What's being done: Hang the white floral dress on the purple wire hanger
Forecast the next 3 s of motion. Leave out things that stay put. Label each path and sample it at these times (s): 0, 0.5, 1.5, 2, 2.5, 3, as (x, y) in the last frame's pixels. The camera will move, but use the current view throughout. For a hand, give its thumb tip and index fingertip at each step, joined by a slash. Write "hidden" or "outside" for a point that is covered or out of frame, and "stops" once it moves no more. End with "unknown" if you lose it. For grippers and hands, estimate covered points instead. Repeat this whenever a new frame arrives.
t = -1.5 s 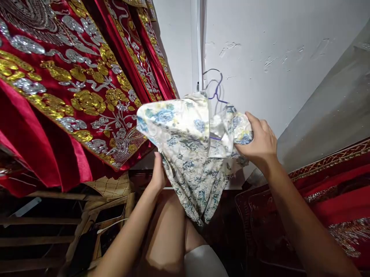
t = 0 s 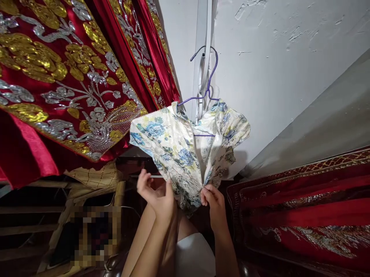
white floral dress: (188, 150) (199, 150) (197, 148) (201, 181) (212, 194) (201, 175)
left hand: (173, 178)/(155, 169) (196, 185)/(197, 191) (139, 140)/(140, 140) (186, 168)/(187, 175) (204, 180)/(211, 162) (177, 183)/(159, 190)
right hand: (203, 188)/(205, 201) (214, 142)/(213, 152) (202, 175)/(204, 186) (206, 189)/(204, 197) (215, 159)/(206, 173) (216, 131)/(217, 125)

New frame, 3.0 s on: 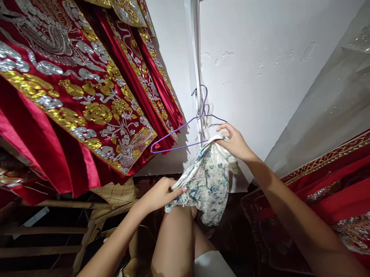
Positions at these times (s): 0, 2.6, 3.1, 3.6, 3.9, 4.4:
white floral dress: (207, 181) (189, 187) (190, 166) (190, 171) (191, 170) (205, 162)
purple wire hanger: (201, 118) (172, 170) (198, 103) (195, 118) stops
right hand: (214, 142)/(214, 137) (196, 256)/(187, 217) (223, 220)/(213, 205) (203, 192)/(205, 205) (206, 193)/(208, 207) (209, 192)/(210, 202)

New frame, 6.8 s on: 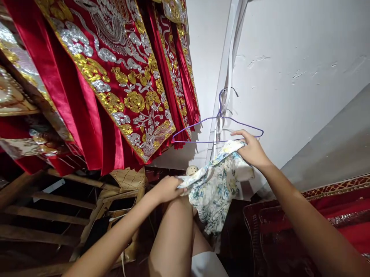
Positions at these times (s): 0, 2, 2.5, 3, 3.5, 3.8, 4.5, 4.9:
white floral dress: (215, 183) (230, 167) (184, 219) (206, 171) (214, 165) (207, 163) (212, 163) (221, 162)
purple wire hanger: (219, 119) (215, 113) (228, 117) (242, 121) (229, 120) stops
left hand: (188, 193)/(180, 192) (190, 142)/(187, 140) unknown
right hand: (234, 148)/(229, 140) (302, 122)/(278, 117) (218, 189)/(212, 161) (257, 165)/(266, 140) (234, 175)/(238, 163) (217, 188)/(212, 193) (218, 199)/(224, 211) (224, 171)/(222, 181)

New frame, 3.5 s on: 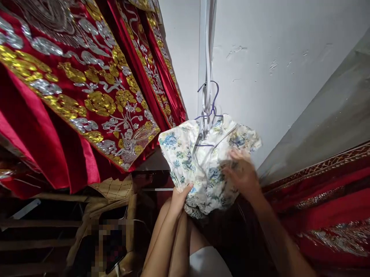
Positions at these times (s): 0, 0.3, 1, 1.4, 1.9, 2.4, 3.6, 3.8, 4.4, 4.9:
white floral dress: (203, 163) (197, 162) (201, 161) (209, 160) (218, 165) (204, 157) (225, 184) (219, 185) (199, 176) (202, 169)
left hand: (193, 185)/(189, 178) (195, 191)/(191, 183) (199, 198)/(196, 191) (210, 199)/(209, 204) (211, 152)/(210, 143) unknown
right hand: (223, 172)/(226, 159) (208, 186)/(204, 191) (210, 197)/(216, 208) (212, 169)/(212, 179) (216, 139)/(216, 149) (209, 177)/(212, 189) (230, 151)/(232, 152) (221, 160)/(225, 157) (223, 148)/(218, 146) (224, 146)/(224, 151)

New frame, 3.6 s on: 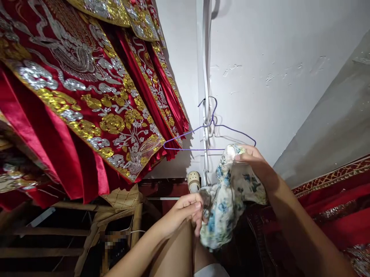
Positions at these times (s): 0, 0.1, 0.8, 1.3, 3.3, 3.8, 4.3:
white floral dress: (227, 194) (220, 195) (203, 184) (205, 177) hidden (192, 182) (195, 175)
left hand: (204, 201)/(199, 207) (201, 195)/(198, 183) (174, 180)/(174, 182) (168, 166)/(165, 169) unknown
right hand: (230, 161)/(233, 162) (221, 170)/(225, 167) (226, 156)/(221, 153) (227, 154)/(227, 159) (222, 245)/(212, 186) (228, 210)/(217, 203) (209, 195)/(209, 205)

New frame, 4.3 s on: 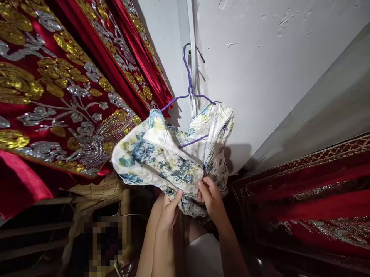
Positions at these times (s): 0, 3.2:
white floral dress: (182, 160) (199, 184)
right hand: (199, 181)/(199, 190) (209, 137)/(196, 124)

